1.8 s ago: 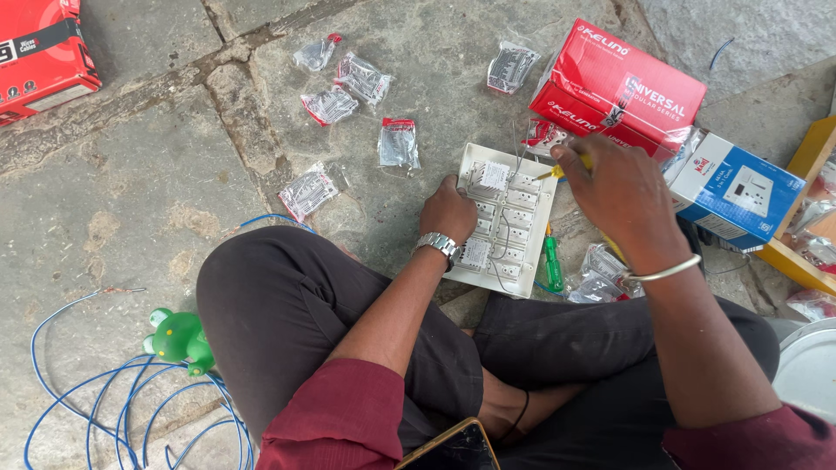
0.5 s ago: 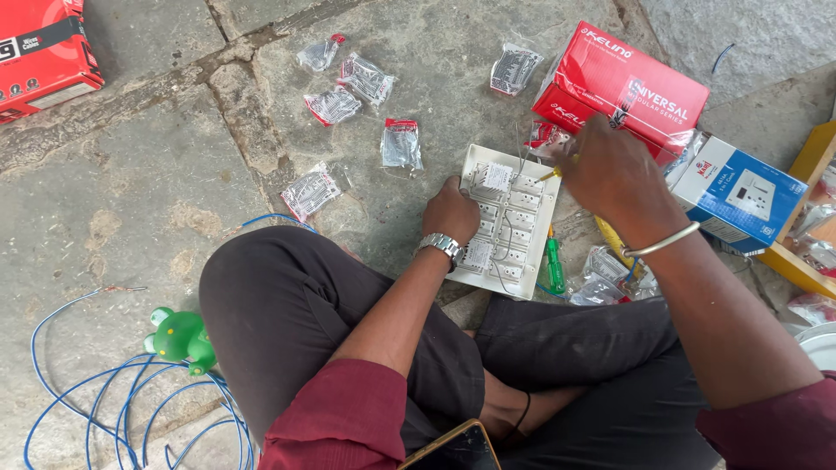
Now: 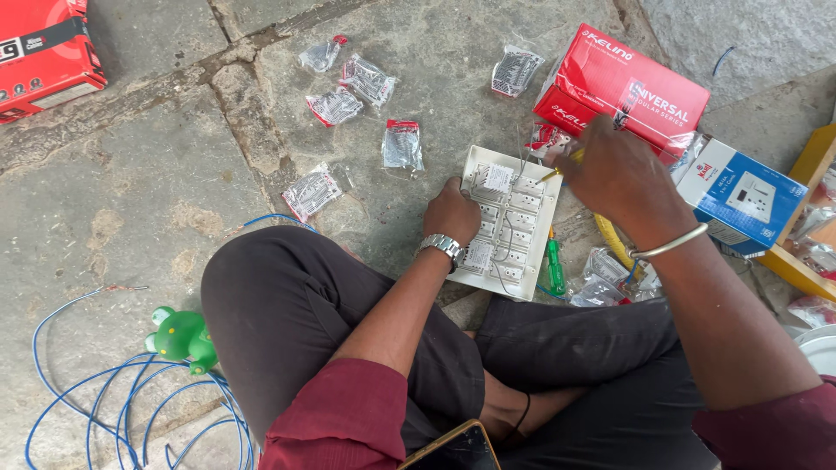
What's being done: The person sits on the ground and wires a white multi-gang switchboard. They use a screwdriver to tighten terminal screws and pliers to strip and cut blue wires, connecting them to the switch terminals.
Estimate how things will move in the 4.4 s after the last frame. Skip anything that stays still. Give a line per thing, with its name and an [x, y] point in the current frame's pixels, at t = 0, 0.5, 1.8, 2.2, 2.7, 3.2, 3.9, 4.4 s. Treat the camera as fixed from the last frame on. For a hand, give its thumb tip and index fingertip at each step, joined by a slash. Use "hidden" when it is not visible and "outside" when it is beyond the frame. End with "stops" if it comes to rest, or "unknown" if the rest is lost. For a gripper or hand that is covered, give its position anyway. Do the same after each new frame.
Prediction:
white multi-gang switchboard: [504, 225] [504, 223] [490, 223] [479, 217] stops
small yellow screwdriver: [562, 167] [571, 169] [583, 258] stops
short blue wire: [551, 292] [551, 292] [551, 292] [508, 291] [464, 289] [503, 324] [598, 232] [597, 230]
left hand: [467, 199]/[462, 186] [465, 192]/[461, 181] [473, 168]/[460, 136] [515, 164]/[544, 193] [434, 162]/[452, 153] [475, 210]/[478, 206] [446, 197]/[440, 195] [453, 211]/[450, 202]
right hand: [562, 160]/[588, 152] [579, 169]/[587, 161] [601, 211]/[611, 188] [612, 264]/[620, 249] [549, 328]/[549, 320] [491, 262]/[496, 246] [459, 227]/[462, 223] [458, 223]/[459, 225]

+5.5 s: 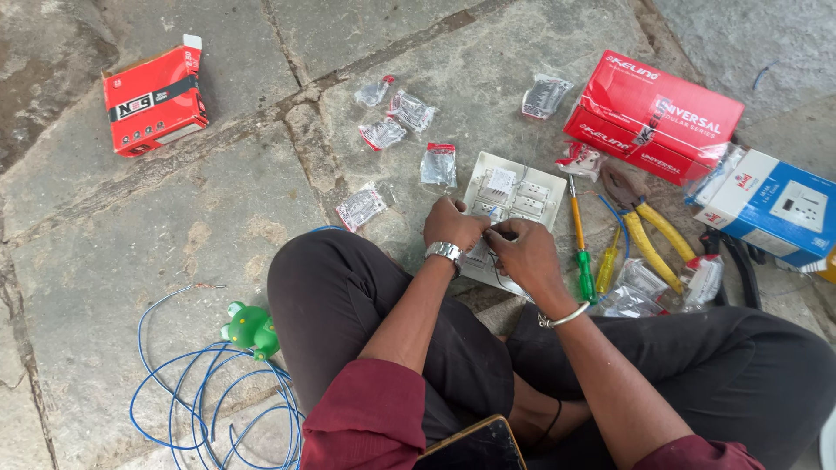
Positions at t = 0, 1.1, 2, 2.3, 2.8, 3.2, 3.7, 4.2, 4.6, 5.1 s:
short blue wire: [624, 238] [517, 282] [518, 285] [501, 279] [502, 284] [510, 286] [505, 283] [512, 287] [516, 279] [525, 275]
black wire stripper: [739, 265] [739, 265] [751, 248] [582, 262] [554, 256] [661, 232] [556, 260] [562, 240] [564, 235] [564, 250]
left hand: [487, 222]/[459, 211] [513, 190]/[498, 184] [522, 187]/[511, 180] [509, 188]/[495, 177] [519, 195]/[503, 184] [525, 192]/[506, 182] [516, 188]/[498, 181] [541, 202]/[523, 193] [540, 204]/[540, 209] [543, 212]/[534, 207]
right hand: [488, 234]/[491, 234] [655, 229]/[693, 208] [753, 277]/[778, 265] [572, 292]/[555, 277] [546, 292]/[531, 273] [648, 236]/[628, 232] [554, 294]/[537, 266] [556, 286]/[569, 251] [564, 279]/[576, 235] [550, 285]/[540, 260]

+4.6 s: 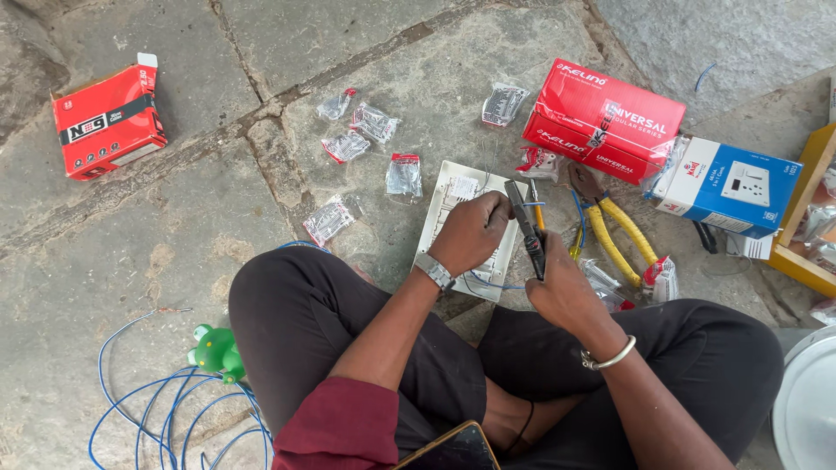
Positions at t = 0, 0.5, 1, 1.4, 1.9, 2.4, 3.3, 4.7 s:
short blue wire: [490, 283] [498, 278] [505, 291] [515, 303] [507, 293] [511, 287] [504, 302] [527, 255]
black wire stripper: [530, 238] [531, 252] [540, 233] [579, 211] [653, 216] [645, 241] stops
left hand: [506, 209]/[507, 214] [510, 216]/[501, 211] [555, 258]/[511, 235] [558, 240]/[517, 248] [508, 199]/[510, 207] [526, 215]/[521, 226] [524, 231]/[526, 225] [529, 226]/[525, 223]
right hand: [535, 281]/[544, 237] [521, 287]/[511, 263] [547, 253]/[545, 234] [575, 227]/[572, 233] [629, 224]/[680, 206] [555, 217]/[545, 200] [549, 235]/[541, 226] [554, 225]/[566, 192]

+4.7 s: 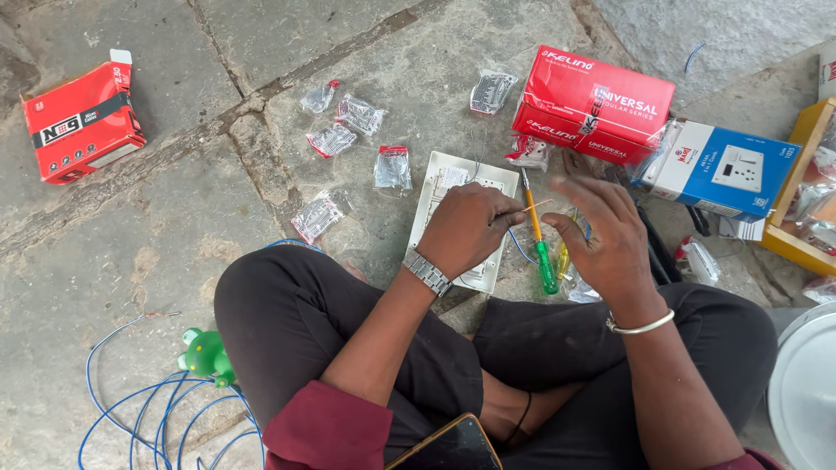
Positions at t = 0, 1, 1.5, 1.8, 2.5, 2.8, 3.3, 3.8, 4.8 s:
white multi-gang switchboard: [462, 221] [462, 221] [462, 221] [462, 221] [464, 225] [484, 222] [486, 203] [468, 223] [459, 222]
short blue wire: [521, 249] [507, 236] [487, 219] [487, 220] [486, 264] [513, 264] [536, 286] [534, 285] [511, 288]
left hand: [523, 219]/[519, 216] [502, 187]/[495, 188] [482, 173]/[477, 181] [473, 171]/[474, 188] [441, 215]/[401, 208] [459, 203]/[449, 219] [453, 187]/[456, 197] [446, 224]/[436, 231] [452, 222]/[446, 241]
right hand: [548, 219]/[559, 184] [527, 212]/[527, 195] [486, 231]/[484, 224] [489, 235]/[483, 228] [495, 239]/[489, 243] [526, 232]/[515, 230] [521, 257]/[516, 263] [512, 250]/[507, 255] [500, 255]/[509, 253]

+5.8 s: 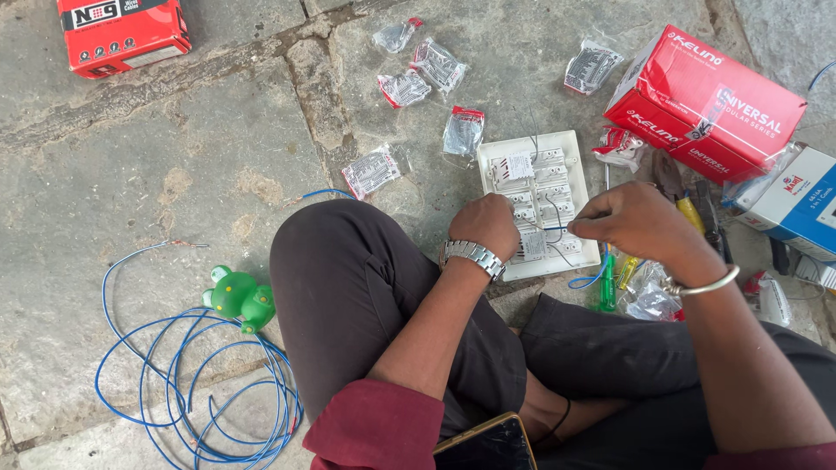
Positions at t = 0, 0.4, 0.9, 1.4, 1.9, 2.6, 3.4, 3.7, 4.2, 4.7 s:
short blue wire: [584, 279] [580, 277] [576, 268] [577, 269] [567, 273] [564, 286] [560, 282] [559, 282] [555, 284] [550, 279]
left hand: [503, 228]/[506, 226] [503, 229]/[510, 212] [504, 215]/[506, 219] [516, 222]/[508, 220] [513, 223]/[511, 216] [523, 226]/[512, 216] stops
right hand: [577, 233]/[585, 229] [565, 230]/[578, 229] [555, 223]/[573, 219] [555, 224]/[571, 221] [555, 237]/[567, 234] [557, 244]/[560, 239] [556, 242]/[550, 245] [554, 240]/[557, 240] [551, 228]/[555, 226] [540, 228]/[544, 224]

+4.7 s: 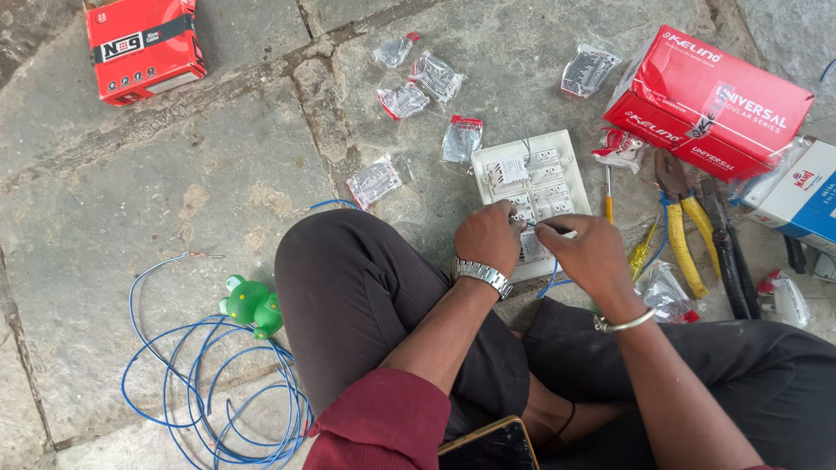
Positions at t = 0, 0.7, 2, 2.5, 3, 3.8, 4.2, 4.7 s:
small yellow screwdriver: [641, 251] [641, 251] [641, 251] [641, 251] [641, 251] [658, 246] [639, 177] [517, 223]
short blue wire: [551, 279] [546, 277] [535, 284] [537, 281] [540, 274] stops
right hand: [540, 229]/[544, 226] [532, 225]/[537, 226] [530, 221]/[529, 205] [529, 224]/[530, 206] [529, 225]/[552, 212] [647, 248]/[676, 251] [670, 204]/[674, 189] [559, 225]/[571, 215]

